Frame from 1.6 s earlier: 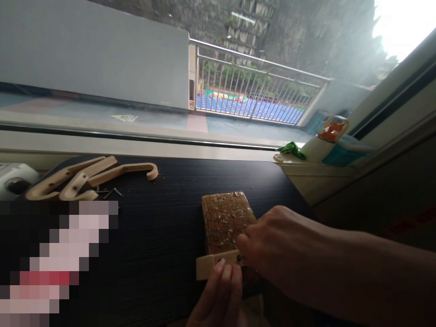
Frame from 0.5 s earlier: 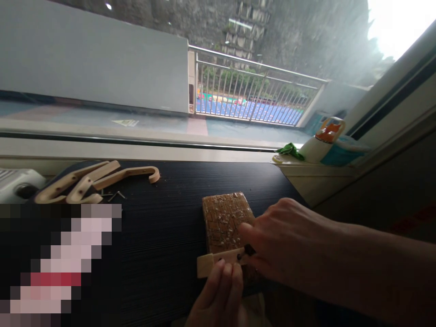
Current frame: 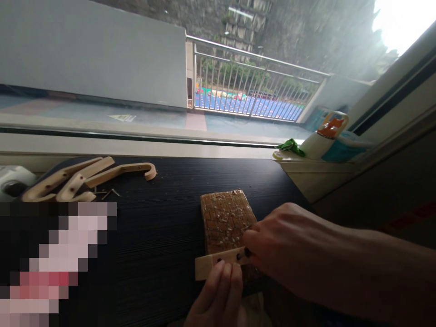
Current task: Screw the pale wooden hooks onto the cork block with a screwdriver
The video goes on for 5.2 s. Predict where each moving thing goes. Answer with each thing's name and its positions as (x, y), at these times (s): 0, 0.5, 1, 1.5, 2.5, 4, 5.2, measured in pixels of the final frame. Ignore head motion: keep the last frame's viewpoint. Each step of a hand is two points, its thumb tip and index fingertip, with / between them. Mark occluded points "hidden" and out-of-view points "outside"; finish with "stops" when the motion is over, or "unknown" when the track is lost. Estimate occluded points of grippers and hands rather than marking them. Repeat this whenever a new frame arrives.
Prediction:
brown cork block: (228, 230) (228, 230) (228, 230) (228, 230) (228, 230) (242, 201) (233, 197)
pale wooden hook: (219, 261) (217, 259) (218, 260) (218, 260) (220, 258) (221, 216) (217, 212)
black-handled screwdriver: (248, 252) (247, 252) (247, 251) (248, 248) (251, 241) (258, 251) (240, 231)
left hand: (237, 300)/(239, 284) (234, 297)/(239, 280) (240, 301)/(237, 287) (236, 298)/(240, 283) (243, 305)/(238, 294) (214, 206)/(202, 179) (209, 214)/(211, 196)

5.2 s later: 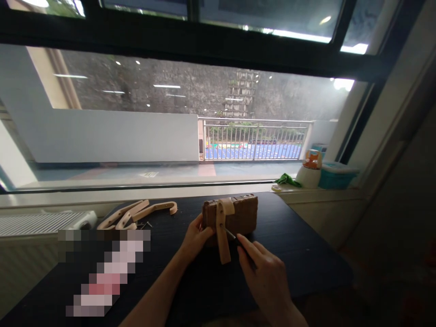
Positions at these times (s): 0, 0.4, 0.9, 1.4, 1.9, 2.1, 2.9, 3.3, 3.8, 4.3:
brown cork block: (233, 217) (232, 219) (233, 221) stops
pale wooden hook: (222, 230) (222, 231) (223, 234) (224, 238) (224, 239) (225, 240) (225, 241) stops
black-handled screwdriver: (238, 239) (236, 240) (237, 244) (233, 253) (234, 253) (234, 253) (237, 254) (237, 253) (238, 252) (246, 253)
left hand: (216, 230)/(217, 217) (217, 235)/(219, 215) (216, 238)/(220, 228) (216, 241)/(220, 230) (218, 242)/(221, 232) (219, 243)/(221, 233) (221, 245)/(223, 237) (221, 245)/(224, 234) (221, 245)/(224, 237) (223, 246)/(224, 231)
right hand: (241, 247)/(235, 234) (240, 246)/(233, 236) (242, 248)/(235, 239) (238, 261)/(230, 247) (240, 262)/(231, 254) (239, 259)/(232, 248) (237, 257)/(230, 249) (240, 259)/(232, 252) (240, 249)/(232, 249) (254, 266)/(243, 248)

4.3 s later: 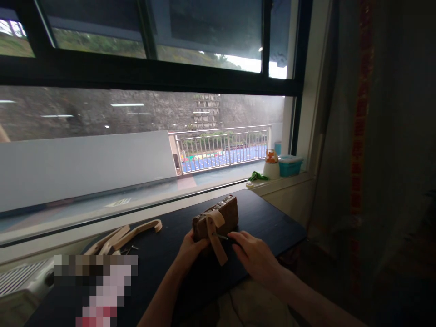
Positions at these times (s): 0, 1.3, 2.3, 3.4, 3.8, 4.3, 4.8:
left hand: (211, 241)/(210, 230) (211, 244)/(214, 239) (212, 245)/(214, 240) (212, 244)/(214, 237) stops
right hand: (237, 247)/(227, 237) (235, 248)/(226, 243) (228, 249)/(222, 249) (226, 240)/(219, 240) (229, 252)/(220, 250) (224, 242)/(218, 246) (230, 247)/(225, 246)

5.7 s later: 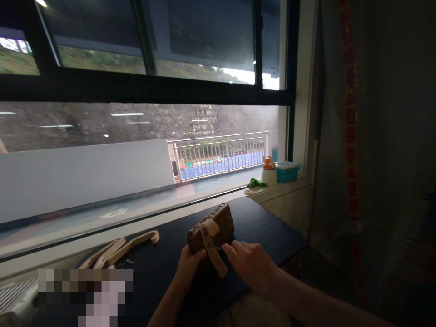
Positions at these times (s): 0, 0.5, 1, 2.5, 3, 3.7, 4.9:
right hand: (234, 260)/(224, 256) (229, 249)/(226, 255) (228, 259)/(221, 258) (231, 259)/(221, 253) (228, 247)/(223, 249) (228, 252)/(222, 250) (233, 258)/(223, 246)

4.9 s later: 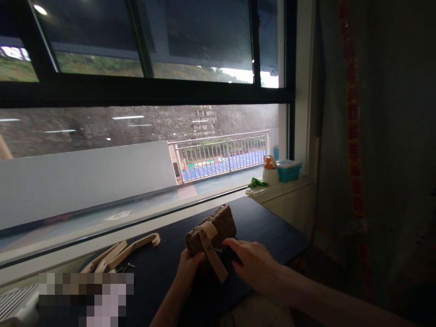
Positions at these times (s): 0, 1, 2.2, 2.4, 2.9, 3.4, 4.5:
right hand: (234, 260)/(223, 248) (234, 261)/(222, 252) (229, 260)/(220, 257) (228, 251)/(223, 254) (231, 258)/(221, 259) (227, 251)/(222, 252) (229, 254)/(221, 242)

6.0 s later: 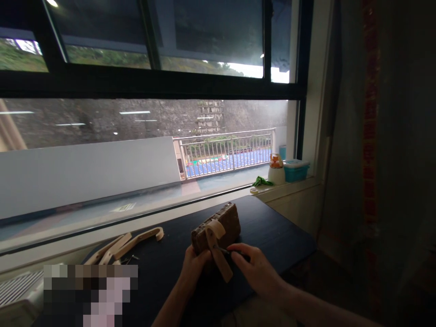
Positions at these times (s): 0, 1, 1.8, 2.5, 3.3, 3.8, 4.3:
right hand: (233, 251)/(226, 250) (227, 254)/(224, 250) (235, 260)/(226, 257) (241, 261)/(226, 252) (238, 262)/(225, 248) (232, 253)/(225, 250) (239, 256)/(225, 244)

